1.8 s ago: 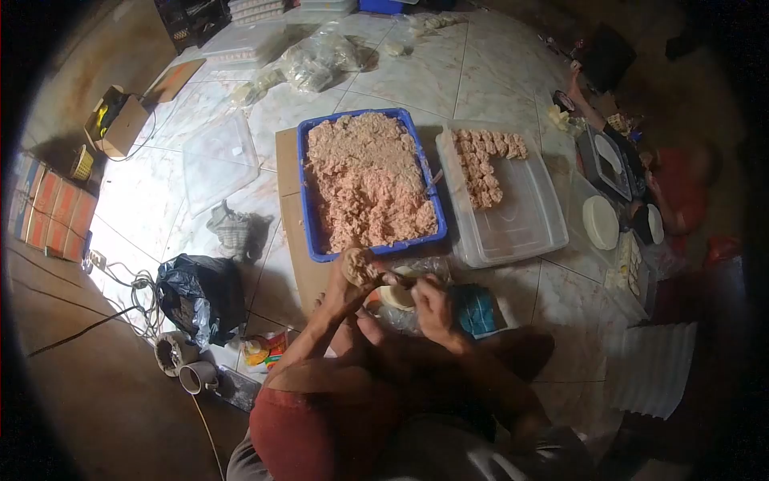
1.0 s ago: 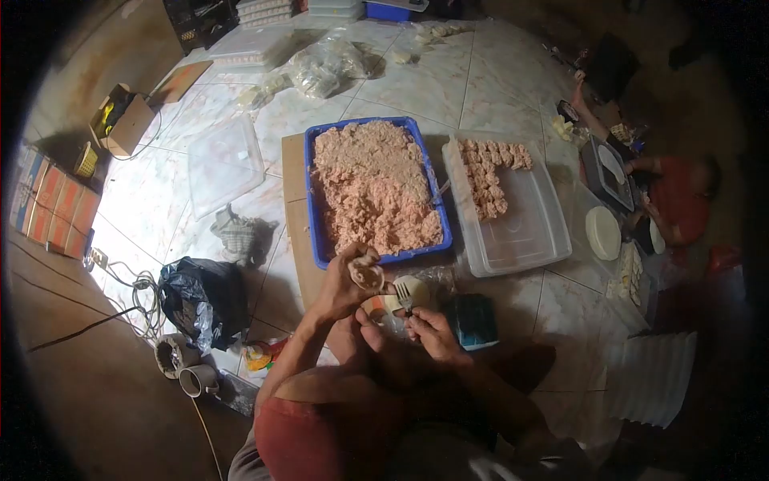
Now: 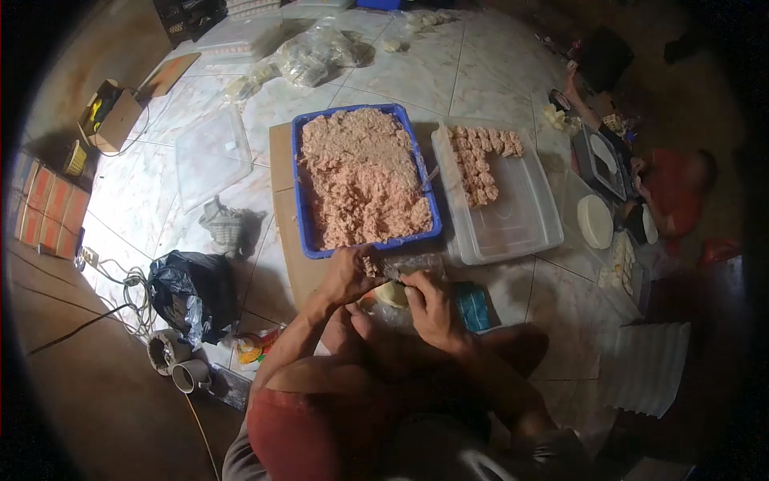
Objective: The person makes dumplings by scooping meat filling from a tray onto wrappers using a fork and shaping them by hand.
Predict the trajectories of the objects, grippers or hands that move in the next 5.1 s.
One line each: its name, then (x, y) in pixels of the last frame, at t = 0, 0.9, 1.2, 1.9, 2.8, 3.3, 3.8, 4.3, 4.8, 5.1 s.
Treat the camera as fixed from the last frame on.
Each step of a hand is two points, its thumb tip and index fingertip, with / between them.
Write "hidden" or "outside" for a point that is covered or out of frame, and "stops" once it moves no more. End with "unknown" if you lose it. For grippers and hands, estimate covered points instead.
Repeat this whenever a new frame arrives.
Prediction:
metal fork with dark handle: (394, 275) (398, 277) (411, 261) (398, 261) (304, 249) (293, 260) (383, 263) (401, 261) (397, 262) (378, 274)
meat dumpling in round wrapper: (370, 266) (376, 266) (375, 260) (345, 264) (281, 224) (262, 244) (352, 252) (378, 251) (364, 260) (355, 262)
left hand: (388, 282)/(375, 267) (391, 278)/(380, 263) (391, 274)/(379, 251) (367, 274)/(358, 255) (289, 228)/(288, 220) (276, 243)/(269, 243) (370, 263)/(360, 247) (393, 267)/(388, 238) (388, 275)/(384, 252) (381, 274)/(374, 261)
right hand: (411, 287)/(408, 279) (407, 291)/(408, 287) (418, 284)/(419, 280) (403, 274)/(405, 269) (296, 256)/(295, 256) (290, 277)/(286, 272) (404, 276)/(403, 267) (422, 273)/(419, 266) (425, 278)/(425, 273) (412, 287)/(412, 280)

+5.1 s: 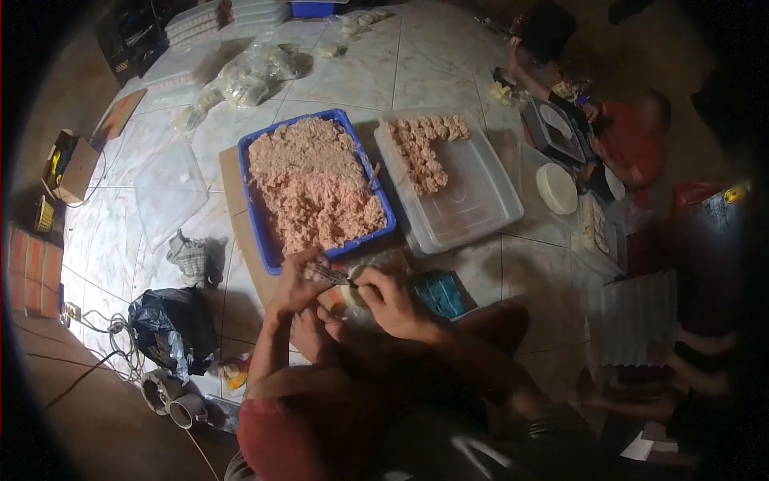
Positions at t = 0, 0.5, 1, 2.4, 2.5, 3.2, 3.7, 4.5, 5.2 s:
metal fork with dark handle: (340, 279) (336, 206) (336, 206) (320, 199) (318, 199) (344, 206) (340, 222) (331, 252) (345, 270)
meat dumpling in round wrapper: (314, 271) (326, 258) (460, 151) (436, 143) stops
meat dumpling in round wrapper: hidden hidden hidden (350, 273) (344, 275) (354, 275) (346, 299) (311, 248) (327, 270)
left hand: (339, 278)/(331, 266) (313, 262)/(318, 248) (385, 317)/(379, 303) (354, 297)/(341, 289) (350, 297)/(343, 283) (358, 294)/(351, 281) (353, 298)/(349, 284) (257, 242)/(311, 227) (277, 243)/(330, 240)
right hand: (369, 285)/(368, 279) (329, 255)/(329, 227) (456, 153)/(464, 129) (329, 202)/(334, 198) (329, 201)/(330, 196) (353, 205)/(354, 202) (353, 206)/(352, 205) (348, 254)/(341, 245) (369, 277)/(365, 272)

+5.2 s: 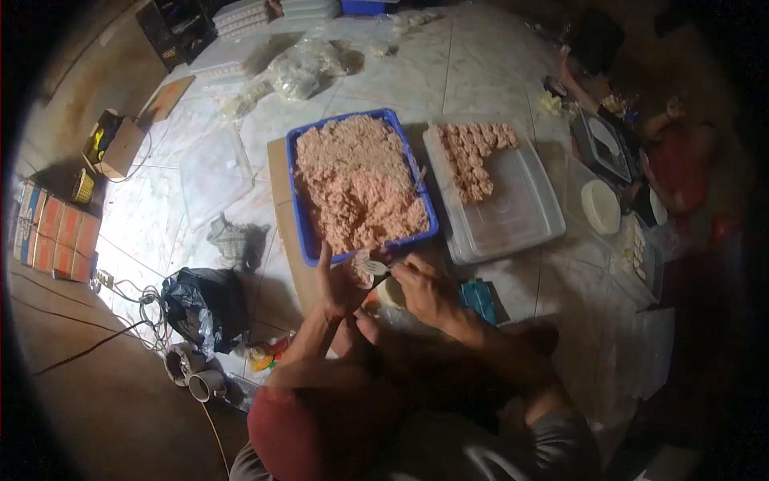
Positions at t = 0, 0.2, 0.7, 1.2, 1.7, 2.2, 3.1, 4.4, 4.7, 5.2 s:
metal fork with dark handle: (382, 269) (404, 258) (402, 228) (374, 259) (418, 254) (426, 219) (390, 249) (394, 290) (397, 281) (402, 288)
meat dumpling in round wrapper: (364, 268) (339, 263) (329, 260) (349, 259) (364, 258) (361, 272) (369, 280) (349, 268) stops
left hand: (318, 237)/(371, 239) (300, 244)/(343, 238) (296, 237)/(340, 239) (305, 236)/(358, 236) (347, 237)/(374, 245) (332, 239)/(377, 252) (362, 263)/(379, 255) (373, 269)/(360, 254) (384, 274)/(361, 246) (378, 282)/(363, 256)
right hand: (405, 279)/(402, 274) (420, 263)/(417, 259) (415, 227)/(412, 225) (389, 267)/(387, 268) (431, 263)/(433, 258) (439, 224)/(439, 220) (383, 276)/(380, 270) (399, 302)/(391, 304) (404, 293)/(400, 289) (413, 297)/(403, 296)

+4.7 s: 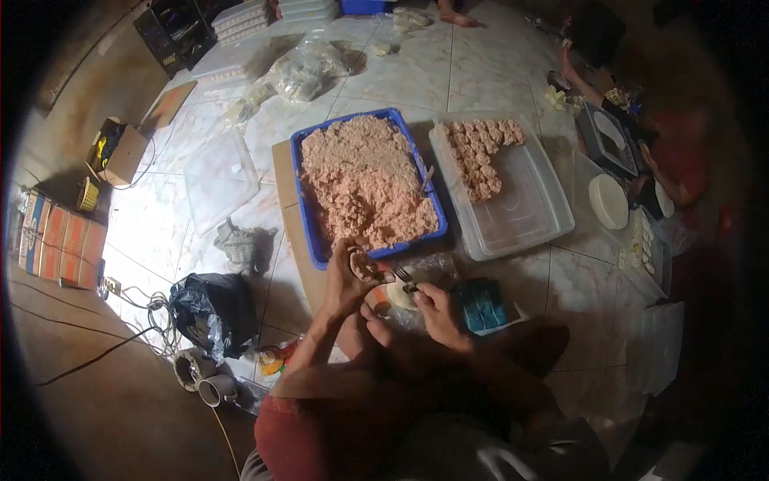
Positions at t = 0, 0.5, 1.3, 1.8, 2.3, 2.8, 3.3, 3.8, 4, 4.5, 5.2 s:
metal fork with dark handle: (407, 283) (413, 289) (394, 274) (407, 272) (402, 274) (419, 267) (396, 222) (410, 221) stops
meat dumpling in round wrapper: (364, 267) (361, 268) (370, 262) (368, 274) (380, 272) (375, 269) (388, 254) (514, 162) (500, 160) (491, 160) (491, 160)
left hand: (394, 276)/(370, 248) (388, 285)/(373, 259) (380, 273)/(370, 259) (390, 282)/(382, 273) (391, 282)/(382, 260) (389, 279)/(381, 267) (402, 277)/(395, 243) (432, 330)/(434, 317) (433, 332)/(438, 321) (427, 307)/(426, 288) (406, 299)/(405, 283)
right hand: (414, 295)/(410, 290) (424, 298)/(414, 298) (405, 286)/(402, 280) (420, 286)/(417, 281) (412, 293)/(409, 287) (423, 289)/(419, 284) (406, 252)/(409, 229) (511, 168)/(523, 143) (497, 168)/(504, 142) (519, 157)/(524, 156) (428, 181)/(443, 187)

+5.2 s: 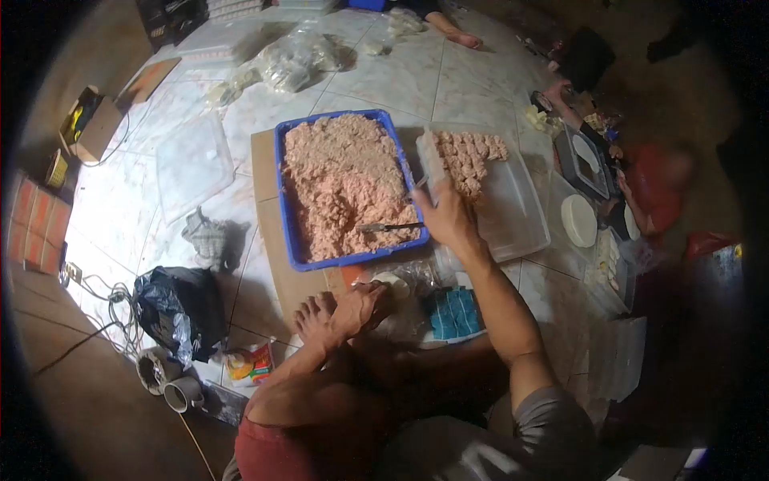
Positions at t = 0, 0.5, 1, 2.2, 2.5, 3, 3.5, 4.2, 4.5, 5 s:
metal fork with dark handle: (390, 226) (390, 226) (390, 226) (350, 188) (354, 216) (357, 227) (366, 217) (391, 205) (395, 211) (403, 224)
slim metal utensil: (419, 185) (332, 170) (303, 183) (285, 190) stops
meat dumpling in round wrapper: (389, 285) hidden hidden (389, 307) (372, 309) (375, 307) (378, 307) (366, 291) (380, 303) (364, 249)
left hand: (386, 306)/(386, 289) (383, 299)/(386, 284) (382, 296)/(382, 280) (387, 306)/(386, 293) (377, 309)/(360, 288) (378, 306)/(372, 292) (389, 308)/(376, 290) (358, 276)/(362, 272) (376, 286)/(378, 287) (310, 230)/(352, 222)
right hand: (421, 189)/(434, 197) (335, 152)/(338, 154) (314, 180)/(320, 173) (357, 182)/(353, 180) (364, 202)/(363, 207) (367, 213)/(368, 219) (374, 206)/(369, 208) (394, 209)/(394, 208) (396, 203)/(393, 206) (417, 224)/(413, 216)

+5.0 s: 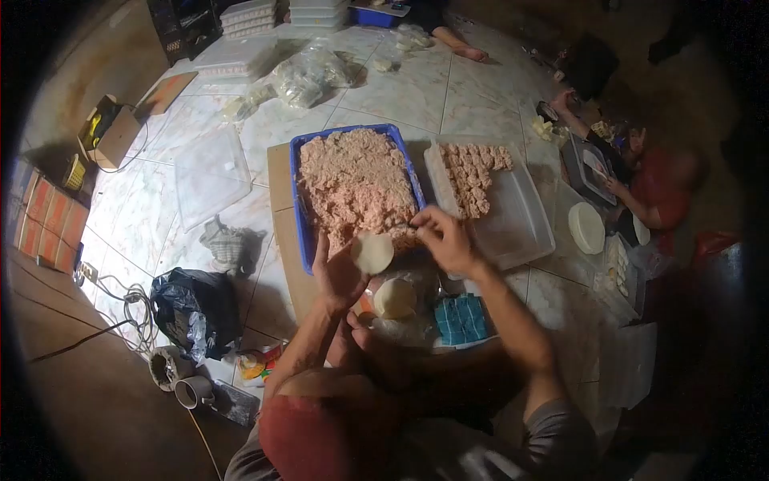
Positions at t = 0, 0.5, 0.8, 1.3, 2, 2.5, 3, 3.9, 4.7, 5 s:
metal fork with dark handle: (410, 230) (379, 269) (376, 254) (388, 239) (387, 251) (392, 280) (433, 235) (402, 264) (407, 285) (407, 266)
meat dumpling in round wrapper: (373, 253) (334, 242) (349, 241) (360, 243) (371, 259) (380, 271) (362, 293) (377, 281) (379, 280) (395, 291)
left hand: (323, 234)/(361, 228) (297, 231)/(331, 220) (318, 228)/(353, 217) (355, 239)/(357, 225) (338, 233)/(373, 239) (342, 237)/(377, 262) (325, 259)/(370, 269) (338, 241)/(389, 256) (357, 244)/(392, 262) (376, 254)/(391, 249)
right hand: (422, 229)/(418, 222) (401, 278)/(403, 274) (394, 274)/(398, 270) (399, 265)/(404, 256) (406, 269)/(405, 268) (416, 286)/(411, 283) (451, 241)/(446, 236) (425, 263)/(417, 261) (423, 288)/(424, 283) (400, 284)/(397, 272)

